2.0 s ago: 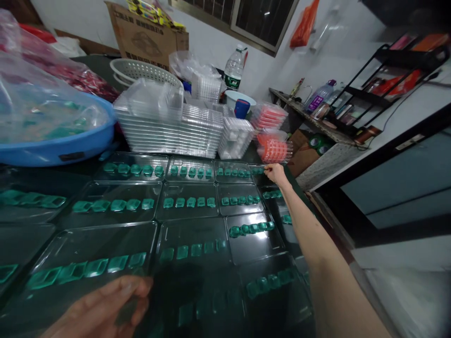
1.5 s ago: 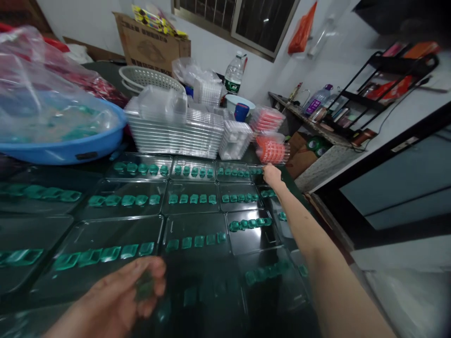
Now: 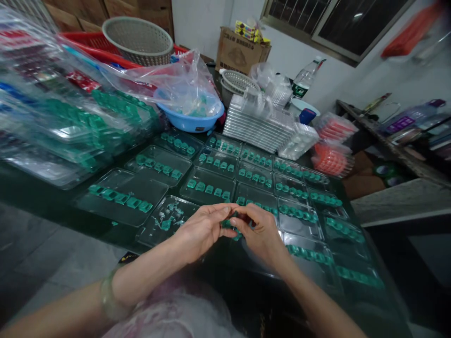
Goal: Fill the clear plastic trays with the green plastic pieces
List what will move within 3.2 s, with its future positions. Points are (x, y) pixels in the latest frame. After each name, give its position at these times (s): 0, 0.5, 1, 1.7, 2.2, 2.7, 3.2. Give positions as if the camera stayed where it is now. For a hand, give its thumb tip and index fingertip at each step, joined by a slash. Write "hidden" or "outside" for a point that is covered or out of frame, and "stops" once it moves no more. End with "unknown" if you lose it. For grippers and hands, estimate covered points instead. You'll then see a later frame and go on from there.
small green plastic pieces: (229, 222) (236, 218) (236, 221) (236, 224) (234, 227) (230, 227) (211, 206)
left hand: (234, 209)/(243, 208) (237, 212)/(239, 216) (238, 213)/(238, 218) (239, 224)/(233, 224) (234, 222)/(231, 226) (231, 221)/(225, 223) (211, 198)/(206, 204)
right hand: (234, 219)/(230, 217) (235, 221)/(237, 224) (240, 221)/(240, 224) (240, 224)/(242, 228) (239, 223)/(242, 227) (238, 228)/(243, 225) (219, 225)/(220, 225)

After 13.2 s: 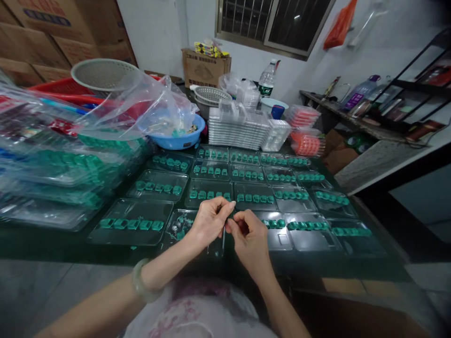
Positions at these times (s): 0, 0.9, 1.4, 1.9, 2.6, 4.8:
green plastic pieces: (231, 217) (243, 218) (242, 228) (249, 222) (237, 230) hidden
left hand: (236, 203)/(231, 215) (243, 214)/(243, 215) (229, 230)/(229, 224) (228, 220)/(235, 211) (240, 221)/(232, 233) unknown
right hand: (233, 221)/(234, 227) (250, 222)/(252, 226) (258, 225)/(266, 230) (257, 224)/(258, 227) (247, 226)/(245, 234) (308, 157)/(311, 158)

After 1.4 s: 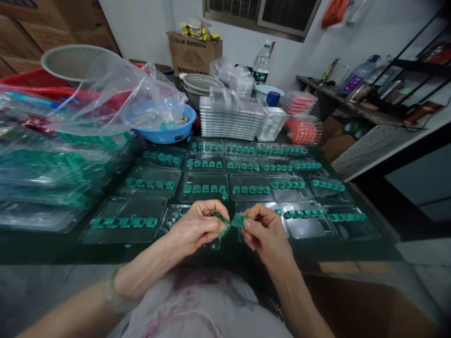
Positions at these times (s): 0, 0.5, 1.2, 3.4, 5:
green plastic pieces: (236, 222) (243, 215) (231, 224) hidden hidden
left hand: (222, 224)/(222, 218) (221, 214)/(228, 204) (234, 215)/(225, 227) unknown
right hand: (252, 217)/(260, 222) (251, 217)/(252, 219) (241, 219)/(240, 227) (305, 145)/(307, 147) unknown

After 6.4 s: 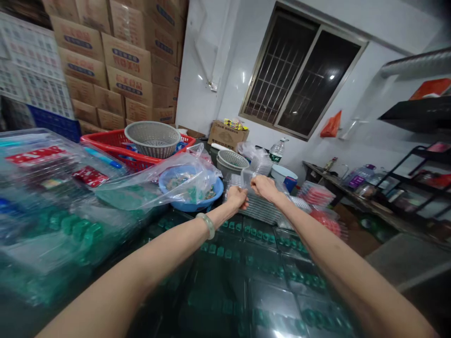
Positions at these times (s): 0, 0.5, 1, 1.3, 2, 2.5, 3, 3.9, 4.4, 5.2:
thin stack of clear plastic trays: (249, 180) (249, 179) (255, 178) (254, 190) (222, 314) (223, 324) (175, 276) (190, 307) outside outside
clear plastic tray: hidden hidden hidden hidden hidden hidden (298, 307) outside outside outside
left hand: (251, 191)/(249, 192) (248, 190)/(246, 192) (244, 188)/(243, 189) (236, 181)/(254, 195) (194, 283)/(242, 271) (230, 317)/(238, 272) (169, 260)/(196, 245) (178, 287)/(215, 264) outside/(239, 313) (210, 324)/(246, 322)
right hand: (255, 186)/(253, 188) (249, 185)/(253, 187) (267, 165)/(265, 168) (271, 211)/(266, 215) outside outside outside outside outside outside

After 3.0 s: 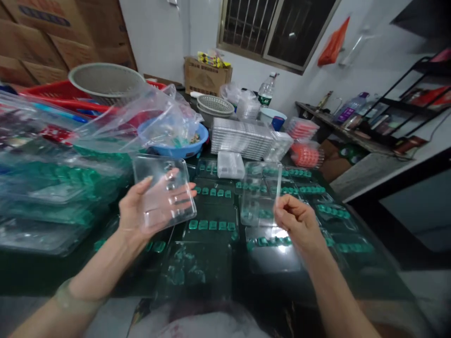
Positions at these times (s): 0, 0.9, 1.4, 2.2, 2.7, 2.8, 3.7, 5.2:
thin stack of clear plastic trays: (165, 192) (180, 204) (209, 220) (215, 222) (215, 224) (214, 224) (114, 311) (188, 223)
clear plastic tray: (261, 194) (262, 220) stops
left hand: (152, 178)/(178, 171) (162, 188)/(197, 182) (189, 212)/(220, 205) (196, 209)/(227, 211) (206, 216)/(225, 208) (213, 223)/(222, 205) outside/(153, 285) (186, 231)/(200, 227)
right hand: (276, 211)/(279, 215) (269, 246)/(270, 247) (200, 246)/(202, 253) (204, 240)/(205, 255) (205, 239)/(209, 249) (207, 241)/(213, 248) (212, 220)/(211, 221) (220, 243)/(220, 254)

